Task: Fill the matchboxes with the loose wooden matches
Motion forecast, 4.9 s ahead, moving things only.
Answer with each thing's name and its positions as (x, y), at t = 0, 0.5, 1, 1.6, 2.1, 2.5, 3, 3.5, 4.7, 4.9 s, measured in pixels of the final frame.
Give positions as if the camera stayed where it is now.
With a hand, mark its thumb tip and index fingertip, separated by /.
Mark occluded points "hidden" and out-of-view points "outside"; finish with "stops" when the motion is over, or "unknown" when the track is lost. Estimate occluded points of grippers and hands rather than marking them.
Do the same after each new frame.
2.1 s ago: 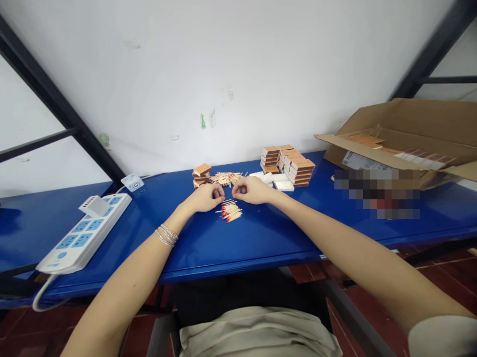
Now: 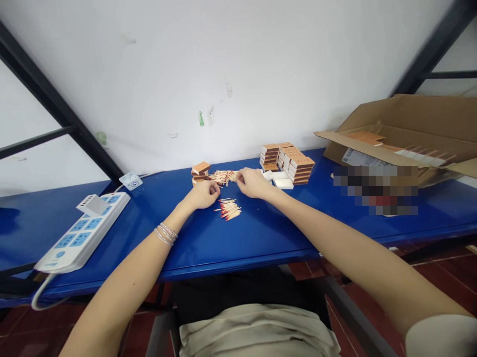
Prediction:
left hand: (218, 195)/(219, 195) (219, 189)/(223, 186) (220, 189)/(221, 190) (228, 191)/(225, 191) (218, 190)/(216, 191) (214, 188)/(214, 195) (218, 185)/(217, 192) (226, 185)/(224, 188) (222, 184)/(220, 189) (229, 182)/(227, 188)
right hand: (238, 180)/(238, 184) (237, 189)/(234, 190) (236, 190)/(232, 190) (236, 190)/(233, 189) (236, 193)/(232, 192) (237, 191)/(234, 191) (233, 193)/(231, 194) (231, 182)/(231, 184) (226, 191)/(228, 196) (228, 182)/(226, 185)

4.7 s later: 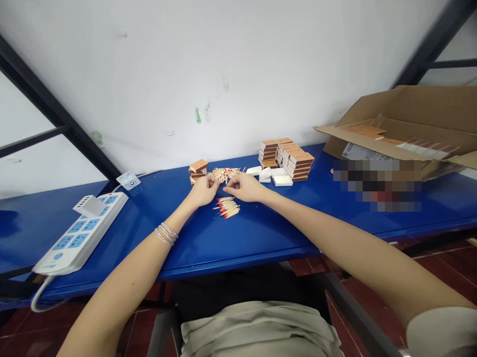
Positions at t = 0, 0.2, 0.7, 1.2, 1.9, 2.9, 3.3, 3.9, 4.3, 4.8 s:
bunch of red-tipped wooden matches: (229, 207) (229, 207) (229, 207) (229, 207) (229, 207) (229, 205) (227, 203) (225, 200) stops
white matchbox tray: (254, 171) (254, 171) (254, 171) (254, 171) (254, 171) (253, 171) (248, 169) (245, 204) (236, 213) (236, 213)
left hand: (220, 182)/(219, 187) (227, 180)/(226, 186) (213, 187)/(214, 184) (214, 186)/(212, 189) (221, 180)/(215, 188) (236, 219)/(226, 202) (228, 210)/(223, 204) (224, 204)/(222, 201) (229, 199)/(224, 201) (229, 200)/(225, 205)
right hand: (224, 189)/(227, 194) (226, 179)/(225, 183) (227, 191)/(225, 192) (230, 197)/(227, 197) (231, 185)/(229, 185) (256, 171)/(255, 160) (251, 174)/(245, 164) (242, 206)/(234, 192) (230, 199)/(229, 188) (244, 224)/(234, 201)

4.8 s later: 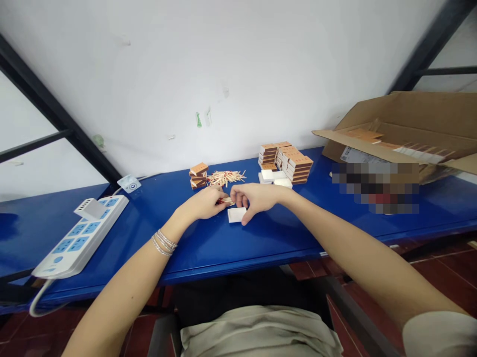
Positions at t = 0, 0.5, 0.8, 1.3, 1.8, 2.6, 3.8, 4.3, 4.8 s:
bunch of red-tipped wooden matches: (227, 200) (228, 201) (228, 201) (228, 200) (228, 199) (227, 199) (234, 208) stops
left hand: (229, 203)/(225, 208) (230, 205)/(224, 210) (229, 205)/(225, 210) (228, 202)/(227, 207) (226, 198)/(225, 204) (223, 198)/(223, 206) (235, 211)/(226, 219) (232, 213)/(227, 220) (233, 214)/(230, 219)
right hand: (244, 227)/(235, 204) (233, 207)/(232, 201) (230, 206)/(231, 201) (230, 203)/(234, 202) (231, 200)/(232, 198) (234, 200)/(231, 194) (234, 191)/(234, 192) (235, 196)/(236, 196) (236, 201)/(237, 199)

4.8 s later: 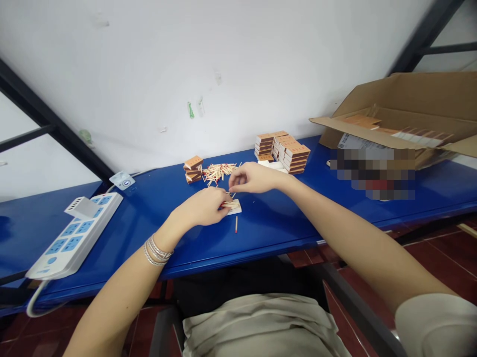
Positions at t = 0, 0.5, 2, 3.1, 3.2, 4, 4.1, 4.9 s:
bunch of red-tipped wooden matches: (231, 204) (231, 202) (222, 197) (225, 197) (226, 196) (221, 199) (221, 199) (220, 203)
white matchbox tray: (233, 207) (234, 207) (233, 183) (250, 201) stops
left hand: (229, 207)/(227, 212) (235, 206)/(235, 205) (221, 202)/(215, 188) (227, 199)/(224, 200) (225, 197)/(225, 199) (210, 190)/(211, 191) (211, 190)/(211, 191) (214, 194)/(216, 195)
right hand: (232, 194)/(233, 192) (237, 211)/(235, 201) (237, 192)/(233, 181) (238, 196)/(237, 197) (242, 194)/(239, 195) (231, 193)/(230, 191) (228, 197)/(226, 190) (227, 206)/(219, 198)

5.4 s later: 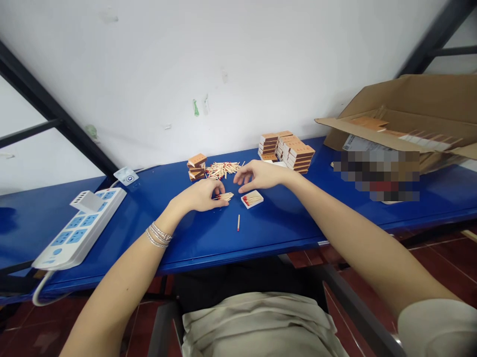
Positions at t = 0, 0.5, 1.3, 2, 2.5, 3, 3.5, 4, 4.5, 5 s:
white matchbox tray: (252, 198) (252, 198) (251, 199) (233, 213) stops
right hand: (240, 194)/(236, 185) (241, 224)/(237, 222) (256, 209)/(246, 196) (235, 189)/(232, 190) (237, 191)/(232, 193) (241, 191)/(237, 193) (235, 192)/(232, 189) (236, 200)/(231, 192) (232, 202)/(228, 195) (235, 198)/(231, 199)

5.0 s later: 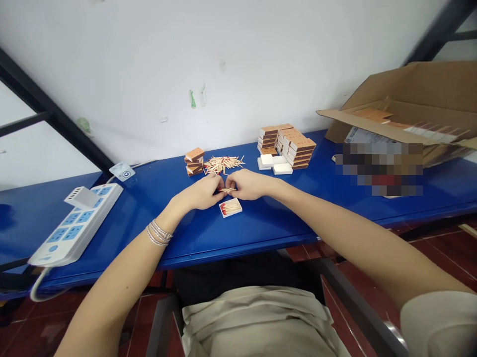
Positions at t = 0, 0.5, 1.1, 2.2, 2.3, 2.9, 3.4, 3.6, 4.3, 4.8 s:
bunch of red-tipped wooden matches: (227, 190) (229, 190) (230, 191) (229, 200) stops
left hand: (227, 192)/(221, 193) (227, 193)/(223, 194) (229, 194)/(223, 195) (230, 207)/(221, 206) (230, 208)/(220, 207) (229, 225)/(221, 204) (226, 217)/(221, 202) (224, 214)/(223, 201) (229, 214)/(228, 196) (227, 217)/(221, 199)
right hand: (233, 194)/(229, 194) (237, 196)/(232, 194) (233, 195)/(234, 195) (236, 205)/(234, 203) (235, 207)/(233, 206) (241, 203)/(232, 200) (235, 201)/(232, 200) (236, 197)/(233, 196) (240, 192)/(238, 193) (234, 204)/(235, 200)

